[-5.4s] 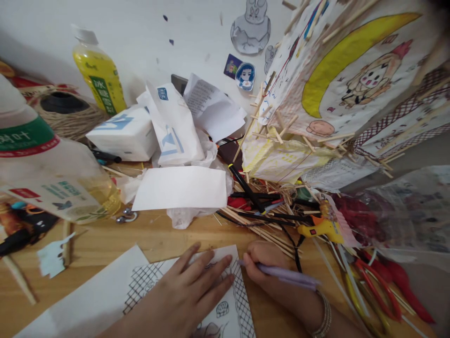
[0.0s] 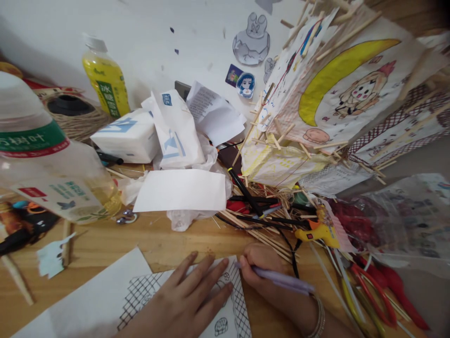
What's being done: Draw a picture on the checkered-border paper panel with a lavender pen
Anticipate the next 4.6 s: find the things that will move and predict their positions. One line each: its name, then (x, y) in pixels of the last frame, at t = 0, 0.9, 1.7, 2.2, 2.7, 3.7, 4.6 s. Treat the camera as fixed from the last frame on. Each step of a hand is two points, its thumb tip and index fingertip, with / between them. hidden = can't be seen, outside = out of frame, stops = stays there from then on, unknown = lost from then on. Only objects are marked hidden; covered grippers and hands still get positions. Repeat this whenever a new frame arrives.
left hand: (205, 329)/(237, 293) (204, 326)/(237, 284) outside/(236, 288) outside/(237, 287) (204, 326)/(235, 284) (209, 330)/(237, 284) (205, 323)/(237, 282)

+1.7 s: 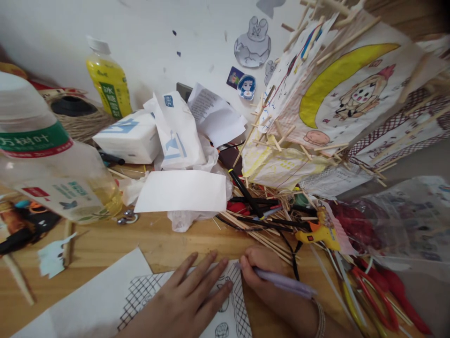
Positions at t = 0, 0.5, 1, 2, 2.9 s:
left hand: outside/(236, 289) outside/(237, 288) (204, 328)/(235, 286) (208, 332)/(237, 286) (204, 325)/(237, 284)

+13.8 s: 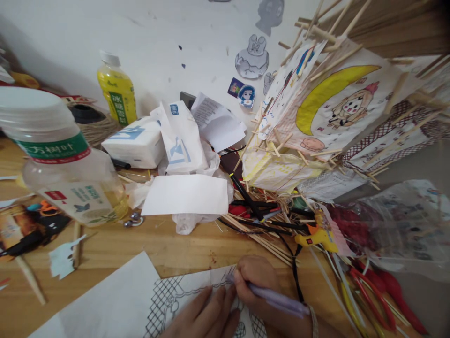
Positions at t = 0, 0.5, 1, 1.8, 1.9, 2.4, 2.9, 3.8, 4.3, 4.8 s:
lavender pen: (270, 296) (272, 291) (279, 256) (275, 252) (282, 245) (297, 237) (299, 241) (311, 267) (309, 260) (289, 265)
checkered-border paper panel: (204, 315) (204, 315) (204, 315) (217, 318) (223, 302) (221, 259) (230, 267) (230, 254) (230, 253) outside
right hand: (236, 265)/(244, 291) (238, 264)/(245, 290) (254, 240)/(249, 240) (246, 248)/(243, 241) (255, 236)/(253, 229) (273, 225)/(269, 219) (267, 232)/(268, 222) (285, 259)/(272, 259) (285, 235)/(275, 226) (263, 272)/(257, 238)

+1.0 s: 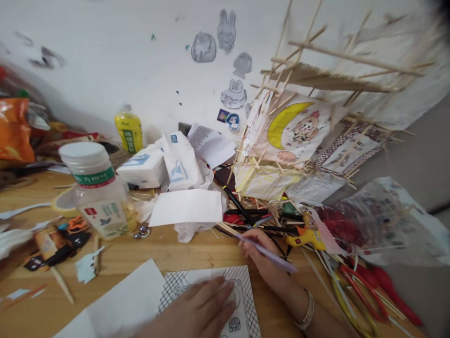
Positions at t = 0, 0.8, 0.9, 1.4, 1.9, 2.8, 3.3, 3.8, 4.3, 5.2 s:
lavender pen: (267, 253) (265, 252) (271, 245) (283, 237) (284, 239) (288, 256) (291, 253) (272, 258) (290, 253) (247, 268)
checkered-border paper panel: (207, 310) (216, 313) (220, 298) (217, 257) (224, 264) (226, 255) (224, 252) (217, 326) (241, 290) (247, 290)
left hand: (211, 325)/(235, 304) (205, 263)/(201, 248) (196, 243)/(196, 233) (194, 249)/(194, 243) (197, 243)/(206, 244) (203, 261)/(211, 248) (198, 257)/(204, 243) (205, 296)/(210, 280) (221, 251)/(224, 237) (209, 316)/(222, 261)
right hand: (245, 241)/(242, 243) (239, 249)/(237, 244) (247, 238)/(245, 233) (260, 227)/(258, 223) (255, 233)/(257, 226) (265, 250)/(259, 254) (268, 233)/(262, 227) (249, 262)/(246, 238) (257, 260)/(256, 240) (216, 274)/(230, 279)

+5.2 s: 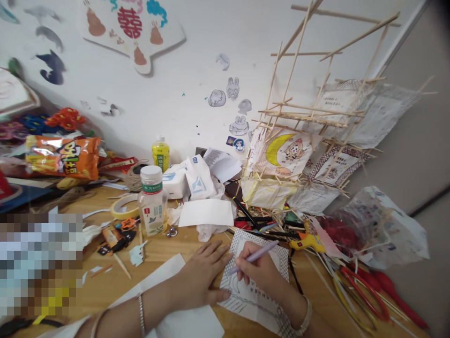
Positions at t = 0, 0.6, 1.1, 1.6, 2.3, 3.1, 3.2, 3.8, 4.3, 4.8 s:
lavender pen: (256, 255) (248, 264) stops
right hand: (233, 258)/(243, 265) (231, 260)/(240, 276) (230, 261)/(239, 275) (230, 261)/(240, 276) (232, 262)/(241, 274) (232, 260)/(240, 272) (229, 262)/(238, 275) stops

